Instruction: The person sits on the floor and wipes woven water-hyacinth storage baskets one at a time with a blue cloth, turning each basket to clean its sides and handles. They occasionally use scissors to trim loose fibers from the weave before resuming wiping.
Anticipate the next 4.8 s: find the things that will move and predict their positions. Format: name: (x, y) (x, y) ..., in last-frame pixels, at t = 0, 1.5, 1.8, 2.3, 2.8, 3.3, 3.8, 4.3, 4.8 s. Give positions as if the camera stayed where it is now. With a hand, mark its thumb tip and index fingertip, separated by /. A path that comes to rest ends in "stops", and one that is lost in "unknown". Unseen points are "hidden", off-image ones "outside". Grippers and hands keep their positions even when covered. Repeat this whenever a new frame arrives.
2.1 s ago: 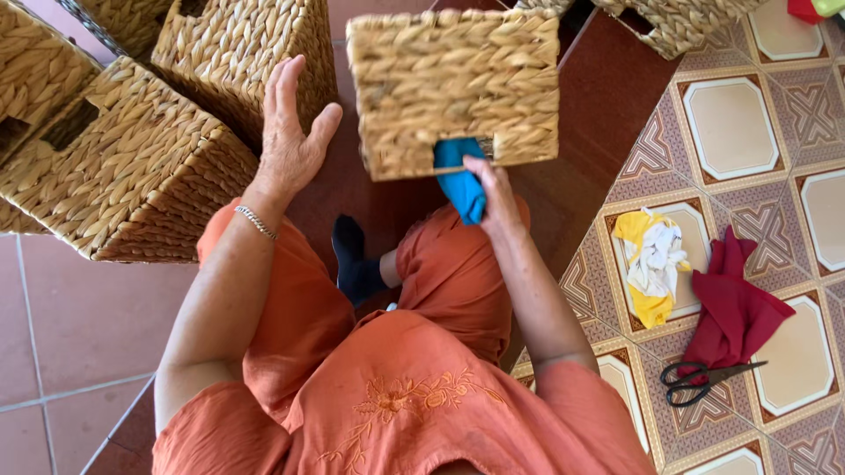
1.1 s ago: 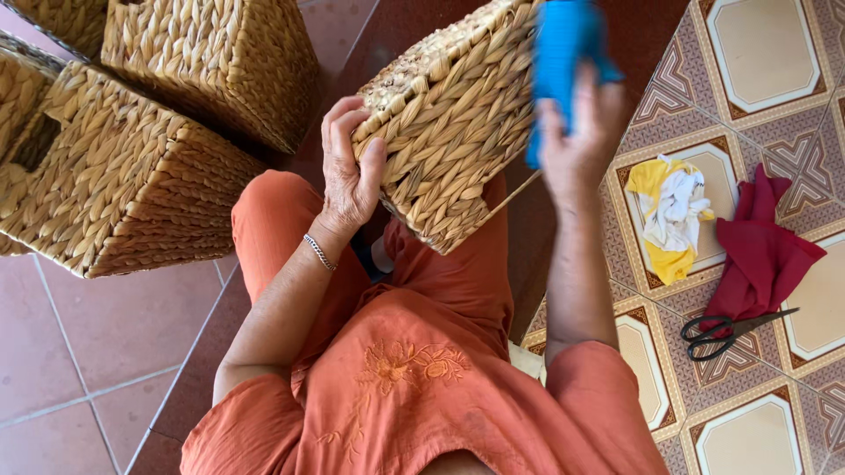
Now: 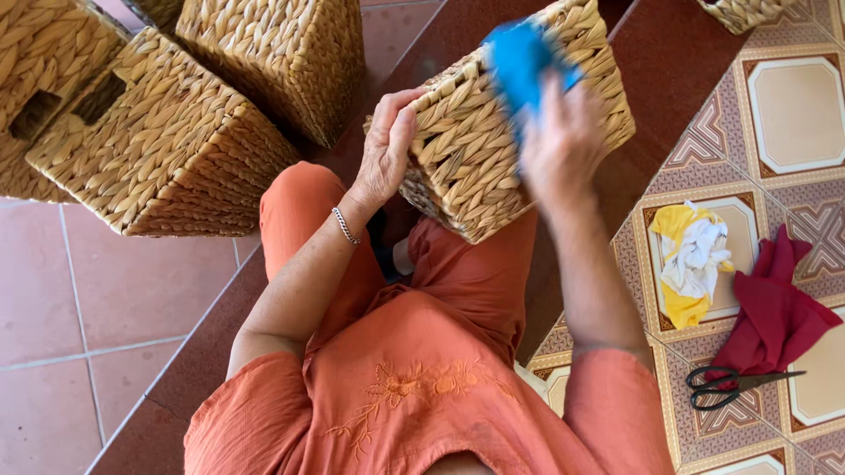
woven water-hyacinth basket: (508, 121) (491, 118) (493, 103) (479, 125) (364, 182) (317, 169) (342, 154) (370, 157) (378, 161)
blue cloth: (526, 73) (604, 30) (409, 158) (592, 71) (382, 190) (456, 96) (493, 67) (488, 80) (361, 125)
left hand: (408, 112)/(423, 95) (397, 108)/(413, 95) (376, 94)/(395, 84) (360, 117)/(378, 106) (195, 215)/(215, 199) (177, 233)/(182, 221) (207, 228)/(204, 208) (244, 194)/(240, 170) (260, 206)/(239, 182)
right hand: (524, 105)/(552, 73) (581, 44)/(620, 13) (439, 196)/(436, 167) (583, 45)/(602, 28) (409, 219)/(408, 178) (454, 94)/(459, 87) (500, 64)/(494, 62) (486, 85)/(498, 62) (374, 143)/(380, 120)

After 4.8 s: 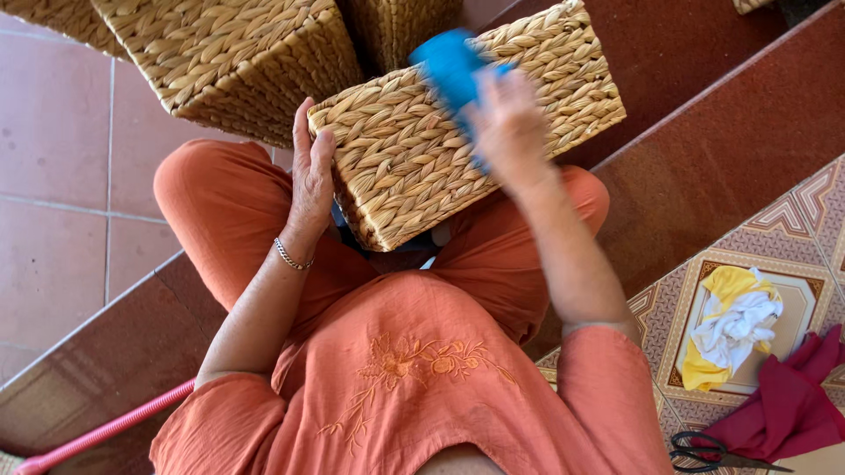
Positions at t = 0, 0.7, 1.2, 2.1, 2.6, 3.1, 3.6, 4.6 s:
blue cloth: (457, 79) (394, 134) (488, 73) (381, 123) (604, 49) (403, 114) (474, 79) (359, 145)
right hand: (463, 103)/(481, 80) (414, 170)/(425, 142) (478, 109)/(501, 86) (407, 162)/(411, 140) (592, 54)/(619, 43) (421, 147)/(432, 124) (471, 122)/(483, 101) (404, 181)/(401, 154)

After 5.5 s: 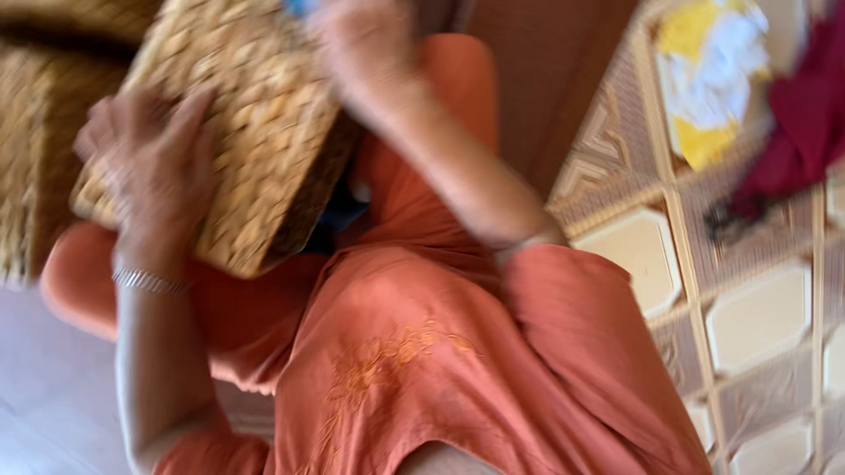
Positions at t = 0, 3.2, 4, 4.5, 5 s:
woven water-hyacinth basket: (224, 125) (171, 104) stops
black-handled scissors: (746, 215) (191, 119) (189, 114) (317, 147) (288, 163)
left hand: (193, 136)/(199, 110) (216, 66)/(208, 56) unknown

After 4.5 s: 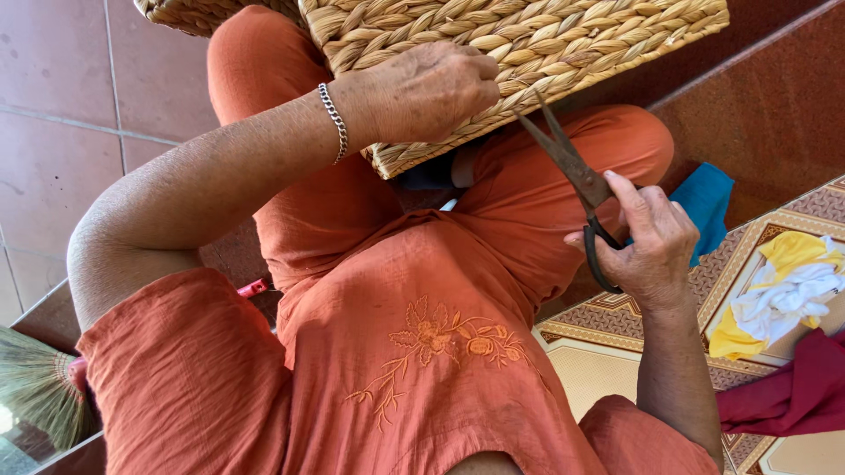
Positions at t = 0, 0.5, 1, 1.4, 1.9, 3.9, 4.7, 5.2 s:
woven water-hyacinth basket: (508, 53) (508, 53) (508, 53) (508, 53) (508, 53) (504, 78) (545, 89) (594, 94)
black-handled scissors: (585, 185) (542, 172) (535, 167) (613, 172) (616, 179) (758, 170) (783, 65) outside
left hand: (471, 106)/(472, 100) (470, 101)/(483, 94) (498, 73)/(492, 68) (509, 65)/(508, 65) (496, 58)/(494, 68) (354, 15)/outside (365, 78)/(337, 25) (374, 113)/(350, 60)
right hand: (563, 232)/(609, 174) (531, 214)/(566, 153) (526, 204)/(559, 147) (573, 215)/(631, 166) (573, 217)/(629, 169) (710, 177)/(749, 164) (749, 47)/(775, 30) (821, 62)/outside

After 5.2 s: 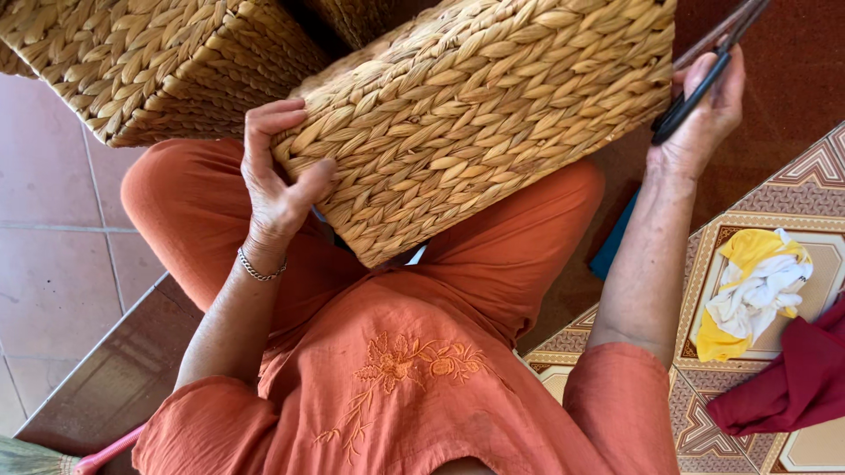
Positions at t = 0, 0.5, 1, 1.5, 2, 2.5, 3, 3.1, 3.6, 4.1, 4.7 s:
woven water-hyacinth basket: (475, 119) (473, 121) (447, 123) (445, 111) (455, 101) (453, 95) (436, 98) (448, 96) (472, 109) (470, 102) (607, 195)
blue cloth: (613, 240) (613, 240) (613, 240) (613, 240) (642, 236) (560, 54) (585, 46) (631, 36) (441, 142) (672, 47) (796, 334)
black-handled scissors: (713, 69) (677, 99) (678, 127) (677, 120) (677, 120) (677, 120) (677, 120) (677, 120) (677, 120) hidden hidden
left hand: (324, 159)/(296, 119) (331, 114)/(318, 101) (302, 98)/(280, 76) (302, 95)/(278, 78) (331, 101)/(296, 75) (287, 83)/(291, 66) (296, 90)/(302, 75) (295, 90)/(301, 76) (313, 112)/(312, 109) (325, 135)/(332, 106) (362, 234)/(349, 101)
right hand: (702, 57)/(723, 38) (673, 87)/(683, 77) (649, 143)/(698, 120) (658, 173)/(687, 169) (631, 241)/(667, 234) (548, 60)/(596, 22) (589, 53)/(624, 11) (620, 40)/(667, 0) (473, 167)/(482, 140) (667, 62)/(688, 39) (788, 320)/(811, 299)

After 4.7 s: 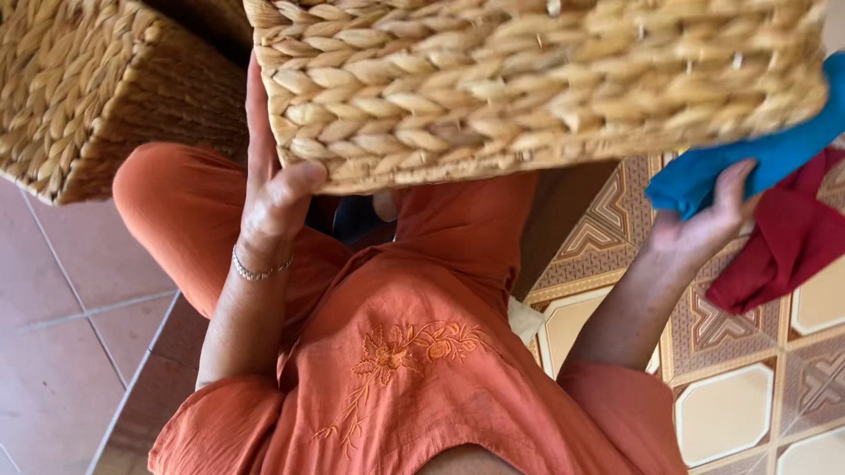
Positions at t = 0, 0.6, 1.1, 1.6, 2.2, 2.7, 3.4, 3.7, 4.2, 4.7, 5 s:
woven water-hyacinth basket: (535, 79) (687, 167) (639, 185) (644, 164) (650, 166) (633, 167) (616, 189) (628, 196) (595, 164) (649, 156) (689, 150)
blue cloth: (746, 156) (754, 286) (801, 284) (579, 187) (623, 83) (806, 222) (780, 266) (584, 210) (803, 242) outside (841, 272)
left hand: (315, 176)/(268, 60) (531, 166)/(559, 31) (496, 214)/(498, 132) (499, 227)/(507, 148) (495, 227)/(498, 148) (502, 230)/(499, 154) (490, 239)/(494, 157) (482, 236)/(494, 174) (484, 151)/(470, 90) (566, 110)/(559, 43) (535, 159)/(534, 67)
right hand: (743, 161)/(757, 137) (738, 281)/(741, 253) (749, 274)/(781, 280) (556, 207)/(556, 185) (567, 125)/(591, 101) (754, 228)/(799, 217) (728, 268)/(772, 265) (536, 246)/(553, 225) (787, 214)/(825, 206) outside (829, 265)/(832, 248)

